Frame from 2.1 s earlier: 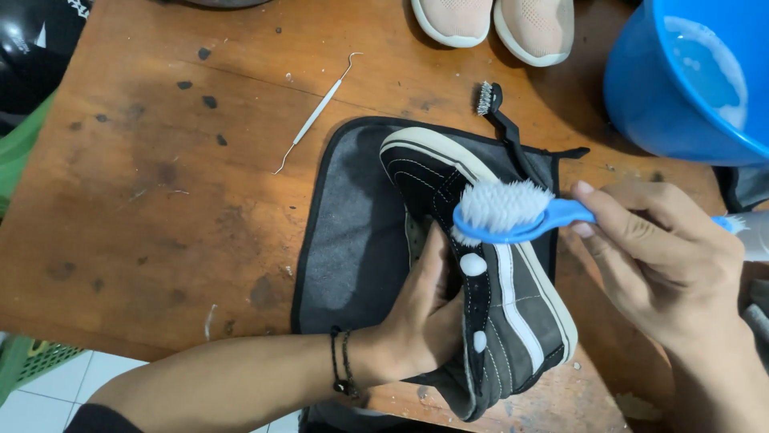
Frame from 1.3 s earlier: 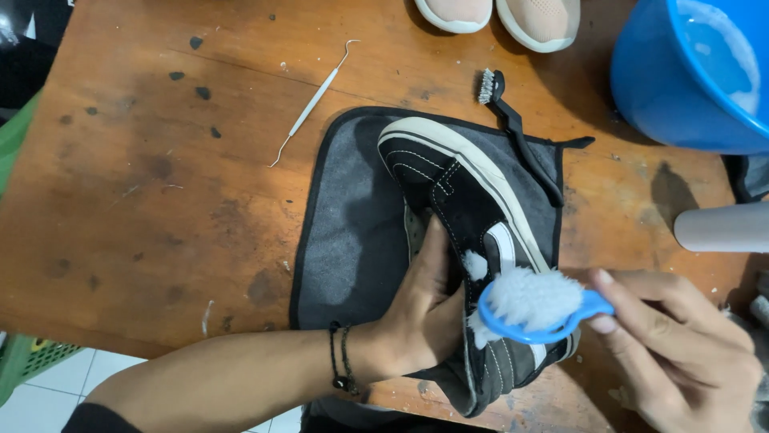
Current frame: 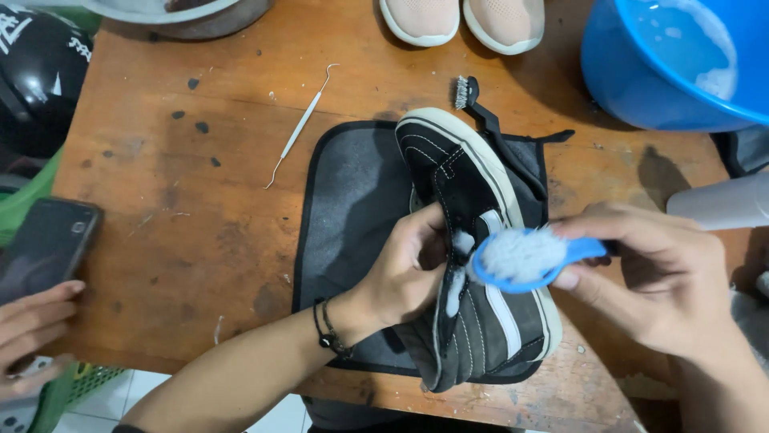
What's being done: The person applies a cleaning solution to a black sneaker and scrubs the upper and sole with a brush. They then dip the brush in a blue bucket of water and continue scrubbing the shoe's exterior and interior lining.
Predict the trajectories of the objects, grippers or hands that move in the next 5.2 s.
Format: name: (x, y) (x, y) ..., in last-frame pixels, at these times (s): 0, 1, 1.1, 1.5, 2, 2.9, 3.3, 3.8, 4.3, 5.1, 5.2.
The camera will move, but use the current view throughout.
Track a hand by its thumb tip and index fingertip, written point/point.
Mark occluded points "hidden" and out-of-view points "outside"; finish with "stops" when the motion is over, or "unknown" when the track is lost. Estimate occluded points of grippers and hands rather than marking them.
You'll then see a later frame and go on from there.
black high-top sneaker: (481, 241) (465, 218) (469, 236) (460, 233) (471, 244) (476, 250) (483, 268) (487, 276) (492, 256) (485, 269) (487, 266)
blue scrub brush with white bristles: (559, 253) (539, 242) (545, 217) (552, 301) (545, 328) (600, 267) (627, 240) (554, 258) (547, 322) (549, 270) (578, 242)
left hand: (478, 258)/(486, 230) (466, 243)/(485, 184) (471, 245)/(490, 189) (429, 282)/(479, 174) (454, 307)/(496, 223) (445, 303)/(496, 233) (437, 302)/(498, 216) (448, 321)/(504, 239) (446, 311)/(496, 259) (464, 293)/(486, 247) (465, 293)/(477, 244)
right hand: (553, 280)/(555, 235) (535, 255)/(530, 215) (537, 241)/(545, 205) (544, 305)/(537, 265) (528, 335)/(530, 288) (604, 285)/(598, 242) (648, 258)/(644, 217) (554, 287)/(564, 251) (549, 329)/(561, 278) (555, 282)/(565, 242) (573, 273)/(584, 234)

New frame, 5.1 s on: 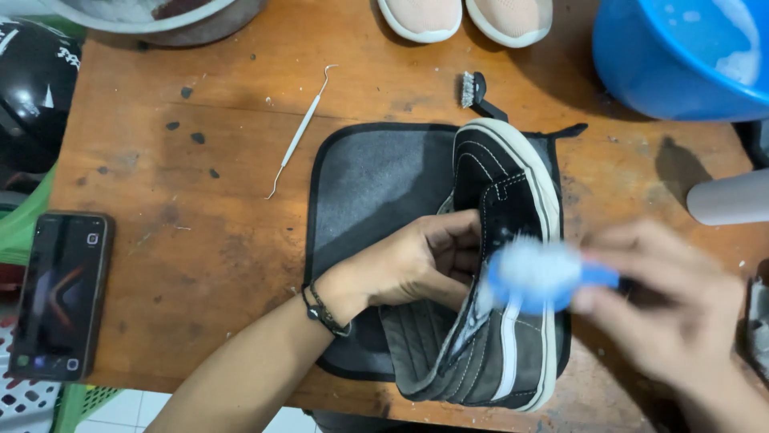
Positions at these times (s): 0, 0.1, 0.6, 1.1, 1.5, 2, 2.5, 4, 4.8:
black high-top sneaker: (499, 277) (501, 274) (502, 272) (504, 272) (503, 259) stops
blue scrub brush with white bristles: (567, 275) (598, 245) (590, 239) (597, 228) (587, 289) (590, 347) (584, 351) (578, 322) (578, 335)
left hand: (478, 303)/(499, 253) (480, 303)/(489, 250) (480, 301)/(478, 240) (482, 304)/(485, 242) (479, 303)/(480, 241) (480, 304)/(487, 244) (457, 319)/(505, 235) (464, 330)/(493, 243) (462, 328)/(494, 238)
right hand: (574, 288)/(583, 245) (593, 278)/(603, 236) (587, 271)/(603, 229) (590, 258)/(613, 220) (582, 292)/(594, 249) (586, 345)/(590, 289) (586, 349)/(578, 308) (586, 331)/(570, 296) (583, 324)/(570, 285)

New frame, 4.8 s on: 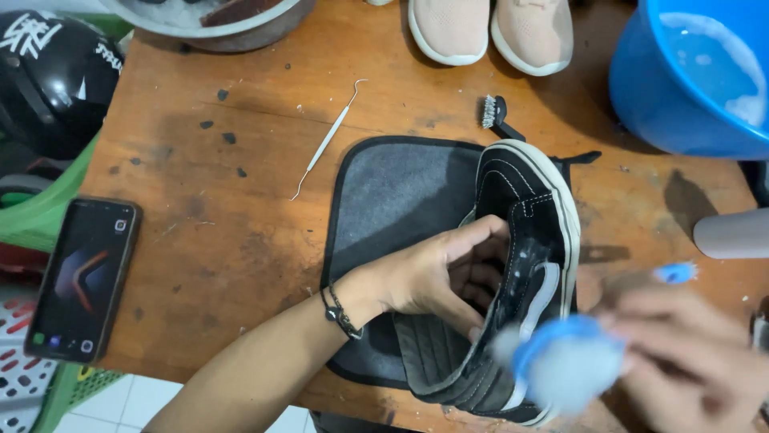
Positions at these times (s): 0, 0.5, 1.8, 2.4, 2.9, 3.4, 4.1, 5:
black high-top sneaker: (523, 279) (521, 282) (524, 277) (526, 282) (527, 280) (524, 290) (526, 297) (520, 300)
blue scrub brush with white bristles: (595, 352) (602, 331) (600, 318) (613, 336) (617, 312) (612, 270) (593, 268) (616, 291)
left hand: (481, 337)/(515, 254) (482, 341)/(512, 259) (486, 339)/(512, 261) (499, 307)/(511, 258) stops
right hand: (599, 342)/(589, 303) (611, 343)/(597, 302) (616, 335)/(597, 296) (614, 327)/(604, 284) (622, 320)/(608, 281) (621, 291)/(609, 255) (606, 289)/(607, 257) (615, 317)/(620, 280)

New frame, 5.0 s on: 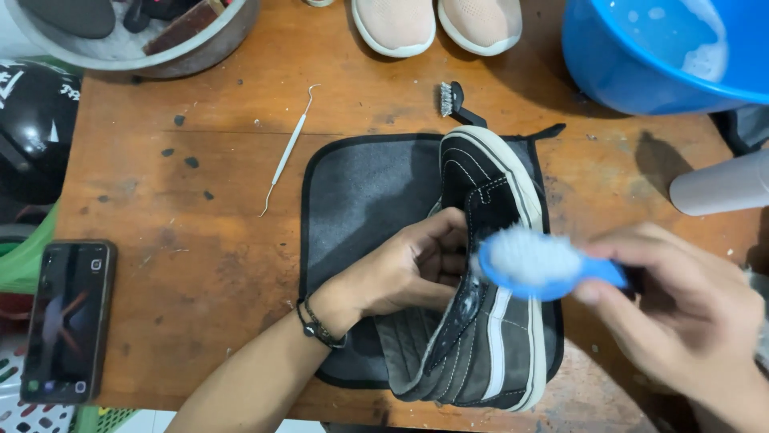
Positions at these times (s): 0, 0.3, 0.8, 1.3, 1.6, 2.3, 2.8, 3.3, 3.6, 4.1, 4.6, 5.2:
black high-top sneaker: (483, 289) (482, 288) (486, 271) (482, 273) (485, 271) (486, 277) (488, 277) (490, 283) (490, 279) (492, 276) (492, 276) (489, 283)
blue scrub brush with white bristles: (571, 268) (573, 275) (560, 328) (577, 293) (576, 302) (588, 261) (575, 244) (557, 252) (571, 248) (570, 233) (571, 223) (577, 244)
left hand: (467, 300)/(475, 247) (469, 300)/(474, 249) (470, 302)/(476, 251) (470, 303)/(480, 251) (469, 300)/(475, 249) (469, 300)/(477, 247) (467, 300)/(473, 245) (470, 303)/(476, 248) (469, 300)/(476, 247) (470, 302)/(478, 247) (473, 300)/(480, 247) (470, 302)/(487, 227)
right hand: (571, 295)/(574, 257) (572, 297)/(578, 254) (560, 339)/(553, 293) (569, 318)/(572, 265) (574, 306)/(569, 261) (591, 297)/(590, 249) (575, 282)/(581, 243) (565, 288)/(565, 244) (583, 283)/(575, 242) (574, 267)/(578, 227) (578, 253)/(582, 217) (574, 270)/(577, 228)

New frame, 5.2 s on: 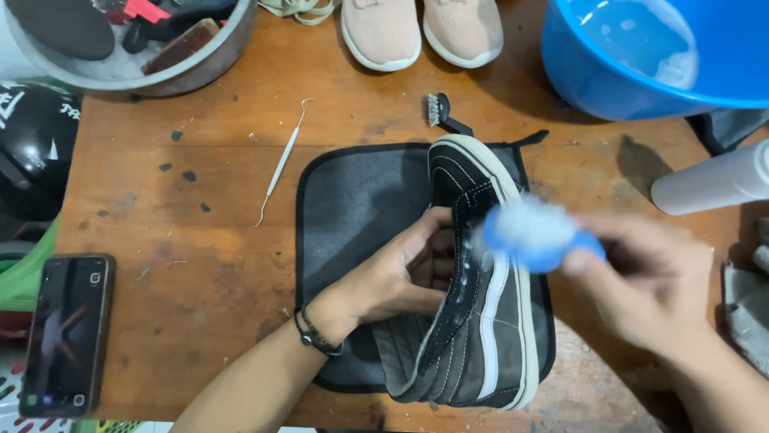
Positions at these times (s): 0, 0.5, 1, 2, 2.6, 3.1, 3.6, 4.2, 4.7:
black high-top sneaker: (478, 283) (473, 279) (469, 263) (475, 268) (480, 270) (474, 271) (474, 283) (469, 268) (474, 280)
blue scrub brush with white bristles: (561, 243) (561, 277) (549, 294) (545, 333) (552, 370) (566, 285) (545, 256) (547, 282) (571, 266)
left hand: (460, 302)/(475, 229) (458, 301)/(477, 228) (435, 332)/(476, 225) (432, 327)/(477, 223) (445, 331)/(477, 229) (452, 318)/(484, 276) (463, 306)/(486, 277) (461, 308)/(481, 274) (457, 290)/(486, 272)
right hand: (558, 267)/(560, 227) (554, 314)/(555, 266) (550, 334)/(546, 283) (549, 347)/(543, 298) (556, 368)/(543, 333) (572, 310)/(557, 270) (555, 288)/(543, 250) (543, 298)/(535, 258) (562, 280)/(568, 243)

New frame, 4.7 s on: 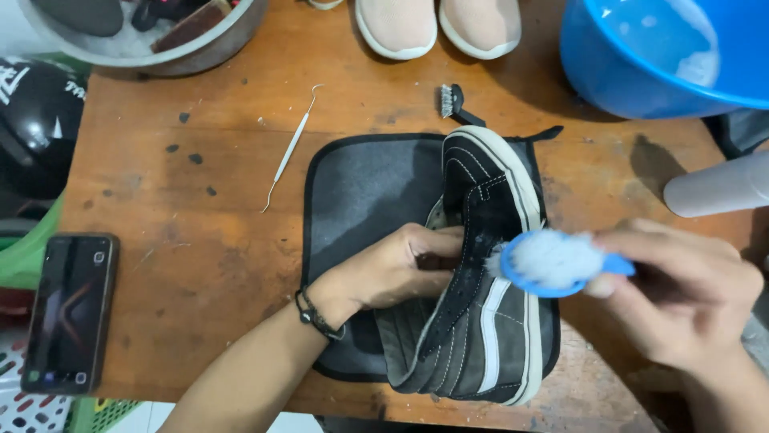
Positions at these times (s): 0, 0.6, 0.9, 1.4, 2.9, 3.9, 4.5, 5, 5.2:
black high-top sneaker: (483, 274) (477, 295) (480, 290) (483, 286) (494, 264) stops
blue scrub brush with white bristles: (583, 263) (542, 270) (544, 257) (547, 256) (574, 316) (562, 350) (545, 321) (542, 342) (574, 361)
left hand: (466, 283)/(495, 267) (467, 267)/(488, 252) (469, 265)/(493, 236) (460, 284)/(484, 252) (471, 296)/(489, 263) (467, 302)/(489, 258) (466, 307)/(496, 255) (464, 309)/(493, 253) (465, 317)/(495, 253)
right hand: (573, 277)/(580, 240) (562, 277)/(550, 243) (552, 280)/(548, 242) (564, 268)/(570, 239) (570, 335)/(575, 289) (544, 357)/(548, 307) (555, 342)/(558, 295) (559, 337)/(568, 303) (572, 358)/(573, 313)

